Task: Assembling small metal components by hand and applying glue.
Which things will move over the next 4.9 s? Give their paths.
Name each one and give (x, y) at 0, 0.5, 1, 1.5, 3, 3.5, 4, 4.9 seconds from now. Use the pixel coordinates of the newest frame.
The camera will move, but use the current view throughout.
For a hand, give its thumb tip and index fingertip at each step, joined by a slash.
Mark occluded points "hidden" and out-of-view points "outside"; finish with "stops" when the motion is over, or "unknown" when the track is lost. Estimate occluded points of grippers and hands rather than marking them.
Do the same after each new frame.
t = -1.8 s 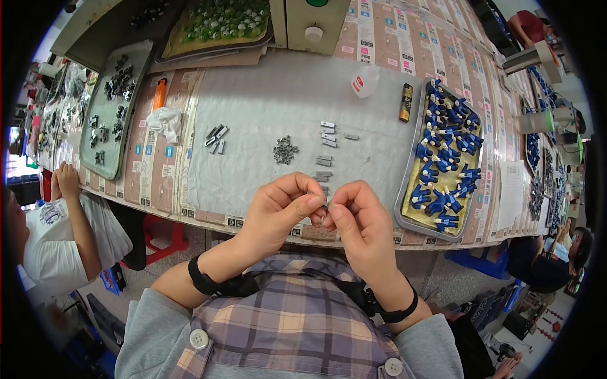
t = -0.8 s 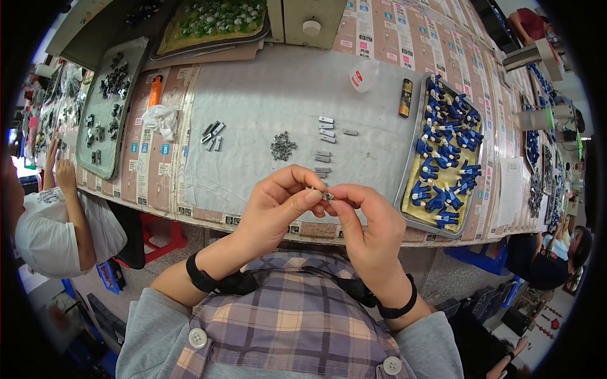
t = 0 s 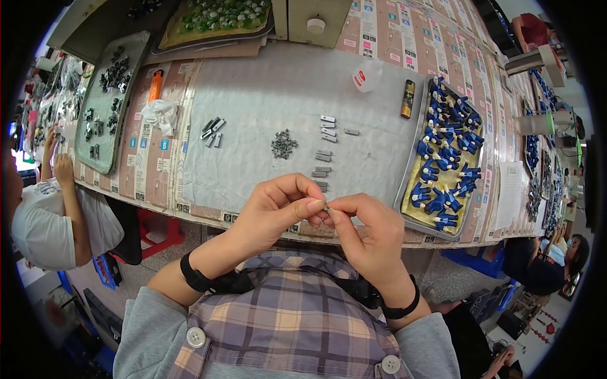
small silver metal component: (324, 207) (323, 208) (320, 211) (318, 213) (272, 221) (273, 218) (273, 218) (270, 223)
left hand: (317, 201)/(318, 202) (316, 202)/(317, 204) (313, 205)/(316, 204) (311, 209)/(315, 206) (270, 223)/(269, 217) (271, 222)/(271, 215) (272, 220)/(271, 216) (269, 225)/(269, 218)
right hand: (334, 213)/(335, 209) (333, 213)/(334, 208) (330, 215)/(330, 209) (327, 215)/(327, 211) (282, 227)/(287, 224) (283, 227)/(287, 223) (284, 224)/(289, 222) (282, 227)/(285, 231)

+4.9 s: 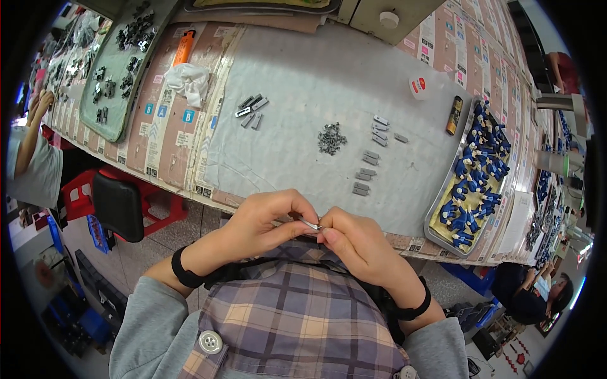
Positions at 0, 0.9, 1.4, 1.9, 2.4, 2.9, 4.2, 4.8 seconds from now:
left hand: (308, 227)/(310, 219) (306, 232)/(306, 226) (306, 236)/(308, 232) (308, 238)/(312, 234) (306, 236)/(311, 232) (286, 215)/(280, 210) (153, 207)/(149, 206) (84, 132)/(82, 134)
right hand: (325, 233)/(325, 235) (322, 236)/(327, 230) (323, 241)/(326, 234) (324, 237)/(323, 233) (322, 238)/(322, 230) (353, 211)/(340, 205) (229, 173)/(220, 171) unknown

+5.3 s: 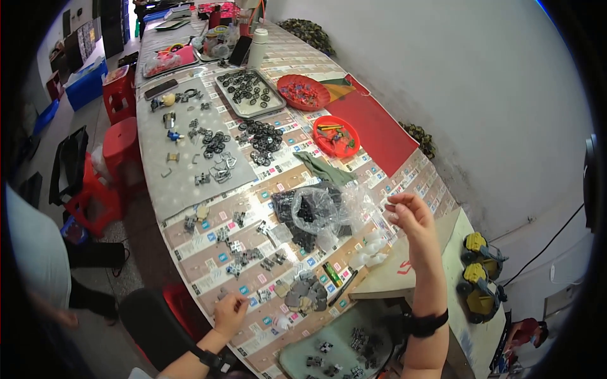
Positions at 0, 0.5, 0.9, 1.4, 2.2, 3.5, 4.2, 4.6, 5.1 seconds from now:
red-handled needle-nose pliers: hidden hidden hidden hidden (287, 180) outside outside outside outside
left hand: (245, 301)/(241, 300) (239, 289)/(235, 286) (289, 148)/(285, 145) (320, 143)/(319, 142) (302, 166)/(301, 166) outside outside outside outside
right hand: (397, 209)/(392, 201) (395, 238)/(386, 232) (382, 327)/(377, 323) (365, 318)/(361, 317) outside/(344, 372) outside outside outside outside

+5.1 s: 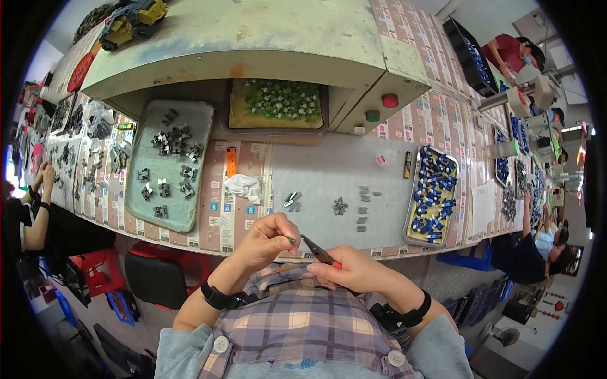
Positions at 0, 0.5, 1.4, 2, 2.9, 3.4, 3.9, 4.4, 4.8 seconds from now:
small silver metal component: (292, 241) (323, 239) (313, 282) (315, 265) (315, 261) (317, 261) (321, 265) (316, 265) (311, 261)
red-handled needle-nose pliers: (329, 261) (358, 251) (341, 286) (341, 267) (339, 261) (342, 262) (343, 265) (344, 267) (349, 267)
left hand: (290, 245)/(289, 240) (322, 243)/(319, 238) (311, 287)/(308, 284) (312, 270)/(312, 268) (311, 265)/(311, 263) (314, 265)/(314, 264) (315, 267)/(315, 266) (316, 269)/(316, 263) (310, 264)/(308, 257)
right hand: (310, 268)/(316, 276) (345, 255)/(350, 253) (341, 279)/(342, 273) (342, 267)/(343, 260) (344, 261)/(347, 255) (350, 258)/(351, 257) (351, 261)/(352, 259) (343, 270)/(342, 264) (340, 272)/(342, 271)

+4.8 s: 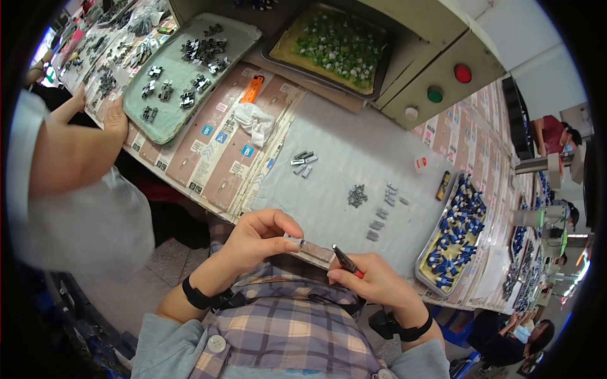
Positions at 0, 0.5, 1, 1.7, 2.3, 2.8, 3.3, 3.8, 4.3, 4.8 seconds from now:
small silver metal component: (295, 242) (289, 227) (285, 241) hidden hidden hidden (247, 251) (329, 262) (294, 208) (326, 189)
red-handled needle-nose pliers: (351, 267) (347, 262) (306, 264) (274, 246) (321, 234) (395, 208) (376, 138) (377, 150) stops
left hand: (292, 245)/(294, 233) (287, 234)/(284, 224) (283, 248)/(284, 239) (193, 201)/(195, 198) (215, 120)/(217, 119) (192, 173)/(197, 168) (239, 253)/(233, 245) (326, 265)/(327, 254) (296, 211)/(291, 205) (329, 195)/(325, 186)
right hand: (330, 275)/(330, 277) (326, 273)/(331, 283) (288, 271)/(291, 284) (273, 250)/(276, 261) (318, 244)/(314, 255) (379, 209)/(379, 213) (368, 146)/(379, 134) (355, 264)/(355, 258) (389, 236)/(390, 235) (363, 208)/(366, 201)

